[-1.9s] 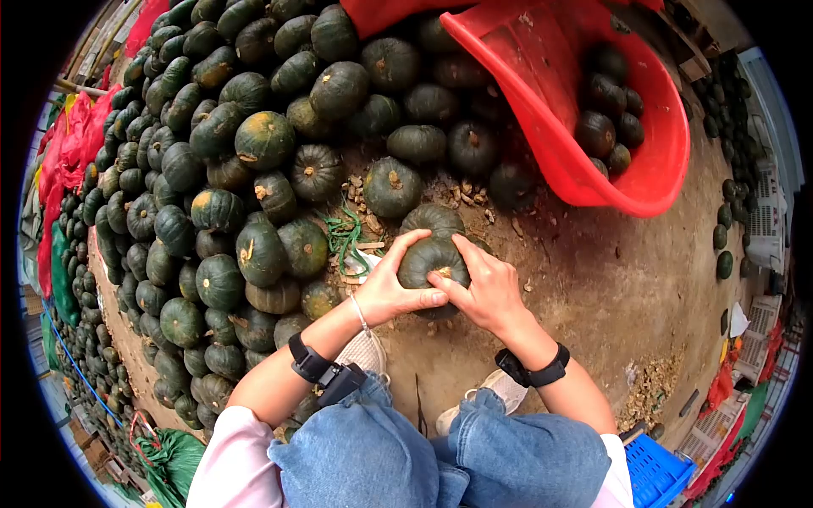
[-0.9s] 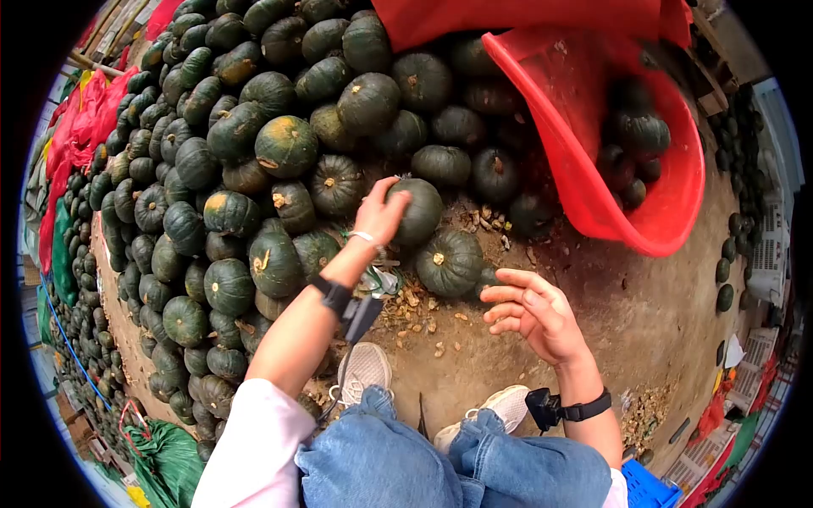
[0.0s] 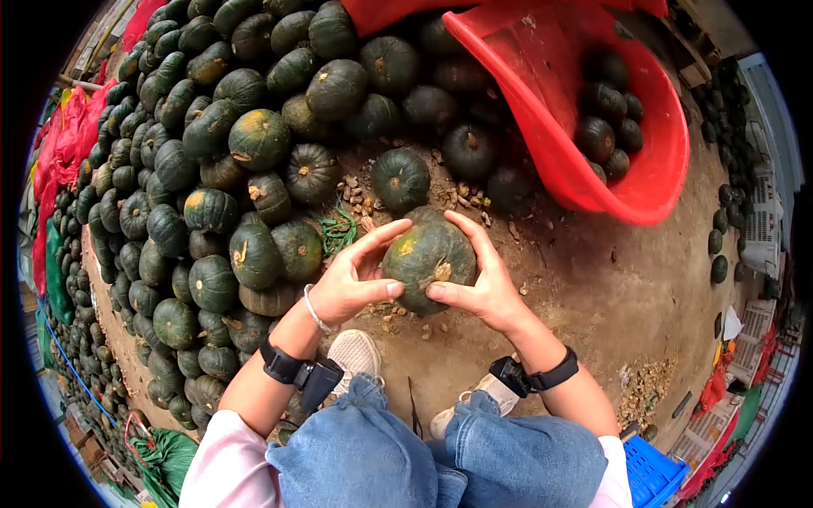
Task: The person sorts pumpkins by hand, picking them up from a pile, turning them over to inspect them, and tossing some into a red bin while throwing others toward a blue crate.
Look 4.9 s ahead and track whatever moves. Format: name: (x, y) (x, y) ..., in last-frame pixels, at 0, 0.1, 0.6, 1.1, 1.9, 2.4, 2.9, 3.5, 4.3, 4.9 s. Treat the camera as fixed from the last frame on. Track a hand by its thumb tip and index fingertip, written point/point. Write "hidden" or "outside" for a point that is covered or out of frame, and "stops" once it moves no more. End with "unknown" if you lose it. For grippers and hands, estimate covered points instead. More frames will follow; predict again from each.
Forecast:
mottled green pumpkin with yellow spot: (429, 263) (435, 267) (490, 294) (453, 285) (450, 304) (660, 119) (617, 172) stops
dark green pumpkin: (400, 179) (400, 179) (400, 179) (400, 179) (400, 179) (399, 169) (412, 244) (731, 230) hidden hidden
dark green pumpkin: (469, 151) (469, 151) (469, 151) (469, 151) (469, 151) (469, 151) (469, 151) (469, 151) (434, 219) (464, 269)
left hand: (406, 288)/(411, 225) (405, 295)/(414, 238) (405, 287)/(401, 247) (458, 323)/(434, 243) (424, 262)/(418, 233) (404, 170)/(399, 143) (380, 199)/(423, 207) (439, 170)/(430, 144) (412, 198)/(429, 186) (460, 235)/(464, 223)
right hand: (428, 292)/(448, 213) (438, 286)/(454, 217) (518, 255)/(452, 247) (458, 291)/(455, 238) (462, 292)/(457, 267) (538, 256)/(512, 261) (429, 268)/(450, 204) (726, 257)/(713, 252) (490, 265)/(495, 207) (465, 261)/(471, 230)

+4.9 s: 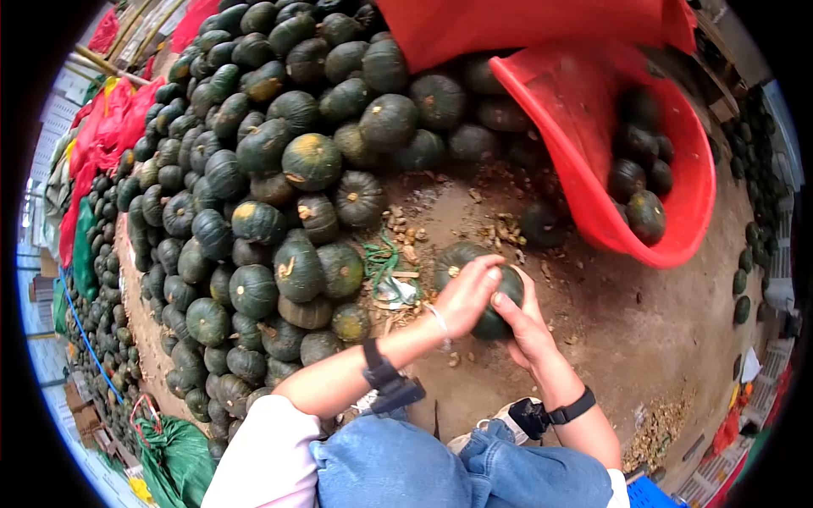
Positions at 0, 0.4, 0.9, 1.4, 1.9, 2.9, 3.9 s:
dark green pumpkin: (497, 302) (492, 316) (664, 107) hidden hidden hidden hidden
grey-green pumpkin: (387, 122) (387, 122) (389, 118) (406, 246) (485, 300) hidden hidden
dark green pumpkin with pale scar: (297, 268) (297, 268) (297, 268) (297, 268) (297, 268) (327, 277) (687, 308)
ribbed green pumpkin: (457, 265) (457, 265) (457, 265) (457, 265) (457, 265) (457, 265) (481, 269)
left hand: (495, 271)/(500, 260) (482, 252)/(495, 273) (407, 144)/(379, 97) (360, 215)/(412, 213) (430, 276)/(441, 289) (291, 274)/(332, 250) (469, 301)/(477, 245)
right hand: (498, 296)/(506, 267) (496, 332)/(500, 275) (637, 229)/(588, 214) (514, 281)/(509, 264) (520, 287)/(475, 252) (761, 311)/(756, 282) (718, 312)/(696, 297)

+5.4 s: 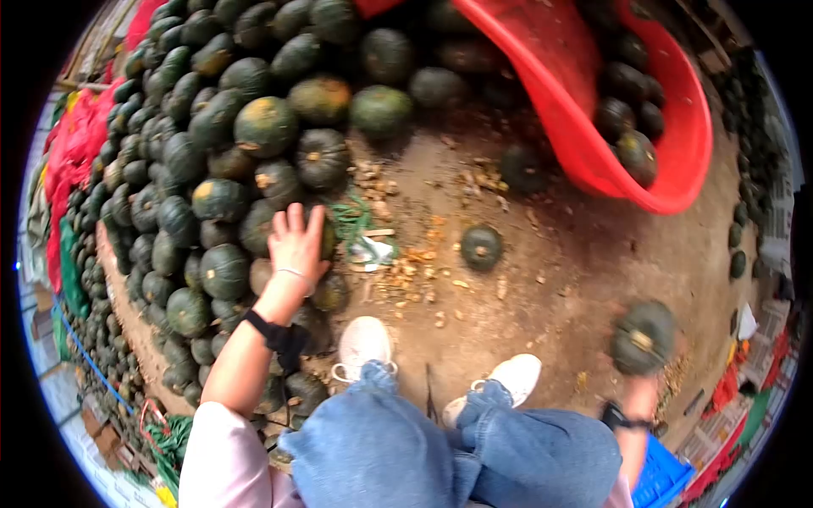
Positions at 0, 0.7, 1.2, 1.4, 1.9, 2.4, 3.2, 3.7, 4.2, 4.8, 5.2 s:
speckled green pumpkin: (302, 237) (349, 228) (441, 268) (524, 309) hidden hidden hidden hidden hidden hidden hidden
dark green ribbed pumpkin: (260, 229) (260, 229) (260, 229) (260, 229) (256, 229) (307, 261) (429, 285) (423, 290) (465, 270) (669, 89) (659, 126)
brownish olive pumpkin: (263, 276) (263, 276) (263, 276) (263, 276) (263, 276) (263, 276) (263, 276) (263, 276) (263, 276) (312, 278) (396, 242)
left hand: (321, 264)/(318, 209) (299, 194)/(362, 192) (377, 243)/(399, 245) (288, 252)/(264, 222) (293, 244)/(259, 197) (262, 244)/(322, 223) (413, 246)/(428, 255) (405, 246)/(425, 261) (382, 276)/(392, 250) (283, 269)/(281, 251) (378, 291)/(369, 252)
right hand: (648, 308)/(607, 287) (664, 383)/(668, 371) (439, 310)/(449, 224) (562, 296)/(525, 278) (732, 238)/(711, 208) (476, 301)/(469, 273) (458, 255)/(449, 251) (427, 313)/(428, 261) (483, 277)/(473, 243) (449, 276)/(438, 258) (413, 278)/(433, 228)

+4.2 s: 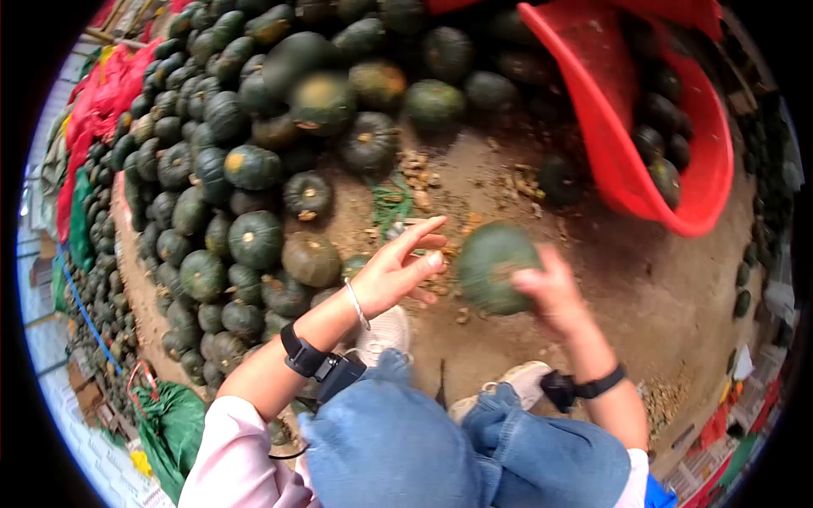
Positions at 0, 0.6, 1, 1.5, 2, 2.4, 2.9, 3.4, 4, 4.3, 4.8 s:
dark green ribbed pumpkin: (498, 268) (701, 123) (688, 156) (688, 156) (688, 156) (688, 156) (688, 156) (688, 156) (688, 156) (688, 156) hidden
brownish olive pumpkin: (311, 258) (352, 253) (440, 229) (430, 222) hidden hidden hidden hidden hidden hidden hidden
dark green striped pumpkin: (257, 239) (257, 239) (257, 239) (349, 235) (362, 263) (426, 266) (687, 205) (613, 301) (614, 320) (737, 149) hidden
green pumpkin with dry stem: hidden (256, 243) (256, 243) (256, 243) (256, 243) (256, 243) (257, 238) (268, 244) (300, 238) (393, 261) (460, 275)
left hand: (432, 256)/(440, 235) (320, 242)/(319, 224) (411, 277)/(408, 238) (356, 257)/(326, 225) (317, 221)/(372, 217) (405, 217)/(445, 223) (277, 244)/(236, 229) (261, 242)/(251, 228) (270, 217)/(293, 203) (378, 226)/(390, 215) (461, 271)/(461, 231)
right hand: (530, 268)/(517, 238) (498, 264)/(485, 248) (449, 268)/(474, 223) (431, 250)/(457, 202) (755, 325)/(751, 315) (499, 316)/(511, 252) (656, 251)/(594, 208) (637, 280)/(636, 266) (631, 326)/(640, 300) (537, 292)/(552, 217) (513, 234)/(510, 227)

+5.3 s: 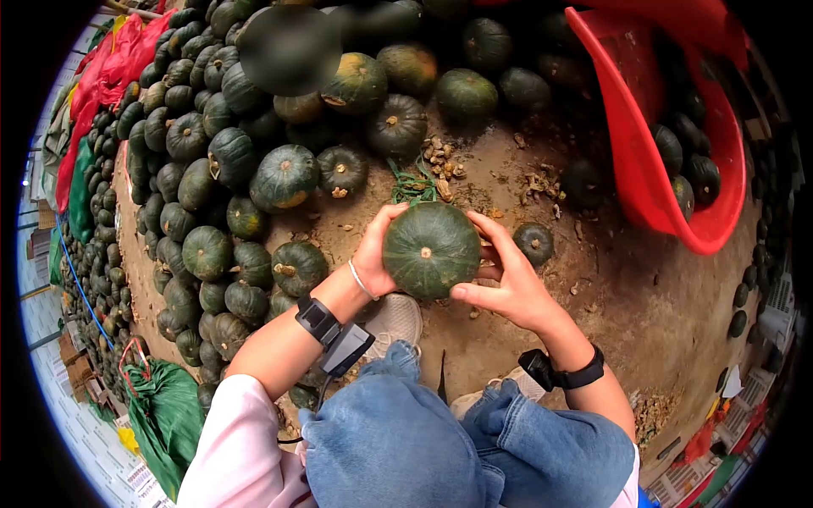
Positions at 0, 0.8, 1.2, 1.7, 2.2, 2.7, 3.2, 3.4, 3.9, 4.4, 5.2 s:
green pumpkin with yellow patch: (246, 217) (241, 216) (242, 213) (391, 232) (496, 266) (541, 290) (551, 325) hidden hidden hidden hidden
light green mottled pumpkin: (207, 253) (207, 253) (207, 253) (207, 253) (207, 253) (207, 253) (207, 253) (219, 219) (258, 228) (702, 299) hidden
blue-green pumpkin with orange spot: (285, 177) (285, 177) (285, 177) (285, 177) (285, 177) (285, 177) (285, 177) (285, 177) (285, 177) (372, 226) (525, 312)
left hand: (405, 201)/(447, 216) (268, 224)/(238, 188) (252, 220)/(241, 189) (347, 205)/(403, 202) (449, 230)/(454, 254) (509, 328)/(542, 244) (362, 232)/(365, 207) (239, 223)/(204, 206) (235, 233)/(271, 202) (287, 176)/(295, 146) (449, 227)/(459, 176)
right hand: (456, 292)/(474, 211) (648, 217)/(610, 193) (601, 233)/(575, 218) (483, 268)/(487, 215) (519, 251)/(492, 218) (540, 248)/(486, 256) (578, 309)/(567, 292) (733, 317)/(730, 298) (603, 286)/(574, 259) (716, 315)/(705, 299) (593, 311)/(573, 290)

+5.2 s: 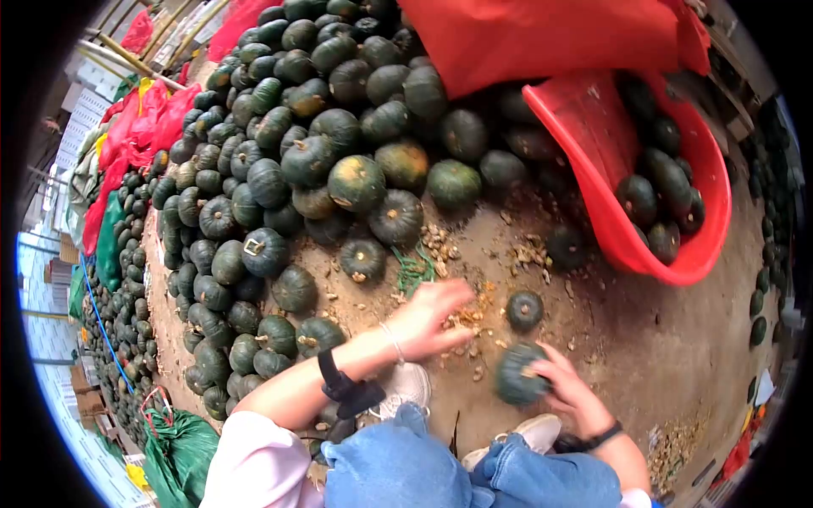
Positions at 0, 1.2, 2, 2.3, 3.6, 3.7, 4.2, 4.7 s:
green pumpkin with orange top: (357, 183) (357, 183) (778, 296) hidden hidden hidden hidden hidden
bright green pumpkin: (453, 185) (466, 186) (452, 303) (474, 327) (688, 240) stops
dark green pumpkin with curved stem: (307, 161) (307, 161) (307, 161) (307, 161) (409, 283) (442, 299) (551, 316) (503, 333)
left hand: (441, 309)/(446, 267) (463, 210)/(474, 172) (426, 260)/(467, 272) (454, 292)/(486, 289) (375, 256)/(415, 251) (414, 268)/(447, 260) (461, 294)/(470, 285) (505, 340)/(493, 298)
right hand: (574, 367)/(557, 351) (577, 395)/(595, 361) (768, 353)/(761, 344) (625, 350)/(632, 322) (518, 331)/(526, 289) (489, 336)/(504, 280) (559, 301)/(513, 299) (513, 323)/(516, 294)

